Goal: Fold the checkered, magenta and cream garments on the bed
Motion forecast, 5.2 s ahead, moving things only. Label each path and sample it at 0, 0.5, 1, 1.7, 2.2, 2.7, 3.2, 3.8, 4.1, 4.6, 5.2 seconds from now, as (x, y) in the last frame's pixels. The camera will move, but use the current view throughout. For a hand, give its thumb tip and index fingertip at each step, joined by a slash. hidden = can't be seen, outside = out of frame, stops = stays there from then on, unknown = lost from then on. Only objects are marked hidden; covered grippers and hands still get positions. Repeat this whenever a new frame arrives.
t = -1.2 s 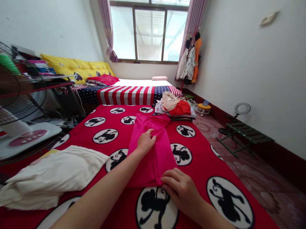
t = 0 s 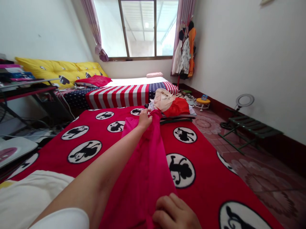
magenta buttoned shirt: (146, 164) (140, 166) (143, 164) (139, 164) (139, 161) (138, 164) (130, 218) (139, 178) (137, 185) (140, 182) (142, 179)
left hand: (150, 115)/(151, 111) (141, 129)/(142, 125) (113, 158)/(125, 150) outside (129, 225)/(132, 220) outside unknown
right hand: (153, 216)/(156, 221) (160, 221)/(156, 225) (186, 195)/(174, 190) (165, 221)/(154, 208) (152, 196)/(151, 192) (179, 208)/(160, 207) unknown

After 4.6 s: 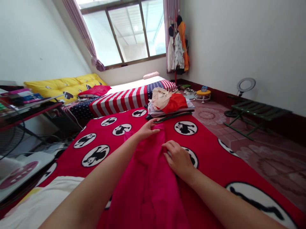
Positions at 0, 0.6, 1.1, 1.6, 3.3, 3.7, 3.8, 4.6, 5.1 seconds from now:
magenta buttoned shirt: (148, 177) (149, 175) (151, 172) (151, 168) (141, 204) outside (135, 213) (144, 169) (130, 180)
left hand: (161, 130)/(158, 120) (143, 151)/(146, 148) (137, 137)/(136, 132) (134, 134)/(135, 135) outside outside outside (126, 167)/(124, 152) (148, 159)/(146, 145)
right hand: (166, 152)/(162, 147) (168, 146)/(167, 147) (164, 129)/(161, 123) (165, 123)/(168, 123) outside outside (175, 187)/(169, 194) (167, 157)/(168, 150) (144, 159)/(147, 141)

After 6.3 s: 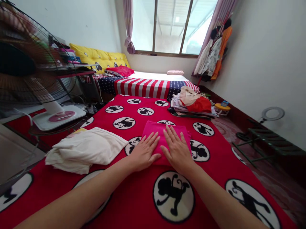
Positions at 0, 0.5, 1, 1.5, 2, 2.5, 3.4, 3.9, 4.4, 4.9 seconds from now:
magenta buttoned shirt: (164, 143) (167, 142) (162, 123) (180, 149) (180, 149) (176, 148) (176, 149) (180, 148) (182, 153) (182, 154)
left hand: (159, 151)/(159, 136) (148, 157)/(152, 148) (130, 138)/(136, 133) (133, 140)/(137, 135) (182, 157)/(181, 141) (161, 132)/(161, 126) (159, 121)/(161, 121) (170, 130)/(174, 125) (176, 139)/(174, 130) (177, 139)/(167, 126)
right hand: (165, 147)/(166, 133) (163, 163)/(158, 150) (171, 99)/(171, 103) (210, 146)/(210, 144) (186, 153)/(186, 139) (176, 152)/(171, 148) (176, 152)/(170, 149) (177, 152)/(170, 148) (193, 129)/(196, 126) (189, 128)/(191, 122)

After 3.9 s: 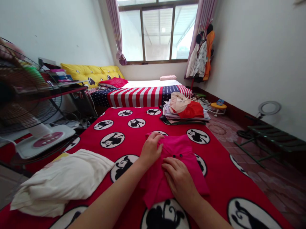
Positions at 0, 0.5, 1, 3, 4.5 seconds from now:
magenta buttoned shirt: (172, 163) (177, 167) (178, 167) (186, 107) (186, 107)
left hand: (160, 143)/(164, 136) (168, 152)/(165, 141) (169, 151)/(158, 138) (155, 141)/(155, 136) (153, 142)/(157, 139)
right hand: (167, 170)/(160, 166) (185, 138)/(189, 134) (181, 137)/(183, 130) unknown

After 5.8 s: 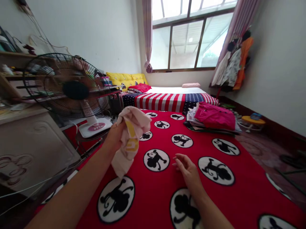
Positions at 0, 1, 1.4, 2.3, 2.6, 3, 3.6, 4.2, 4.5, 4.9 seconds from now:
cream T-shirt with yellow print: hidden (170, 167) (167, 168) (196, 164) (194, 168) (184, 174) (174, 178) (173, 147) (177, 148) (175, 153)
right hand: (176, 159)/(175, 156) (168, 194)/(163, 187) (189, 156)/(188, 154) (237, 153)/(239, 153) (238, 153)/(239, 153) (202, 153)/(198, 146) (190, 174)/(189, 171) (211, 152)/(212, 148) (177, 167)/(174, 158) (192, 163)/(185, 158)

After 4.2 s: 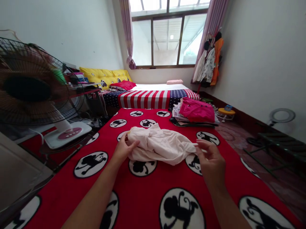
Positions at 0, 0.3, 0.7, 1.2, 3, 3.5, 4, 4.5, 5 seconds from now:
cream T-shirt with yellow print: (160, 145) (164, 146) (163, 151) (178, 160) (183, 183) (157, 170) (158, 172) (155, 154) (154, 155)
left hand: (139, 141)/(132, 133) (143, 144)/(140, 141) (144, 139)/(143, 137) (133, 137)/(130, 136) (164, 162)/(161, 159) (103, 133)/(111, 132) (122, 141)/(119, 132) (122, 114)/(118, 106) (133, 178)/(132, 168)
right hand: (196, 147)/(197, 143) (165, 167)/(161, 159) (179, 161)/(172, 157) (213, 151)/(208, 142) (201, 149)/(194, 147) (187, 151)/(187, 150) (167, 139)/(170, 134) (177, 115)/(178, 109) (182, 168)/(164, 161)

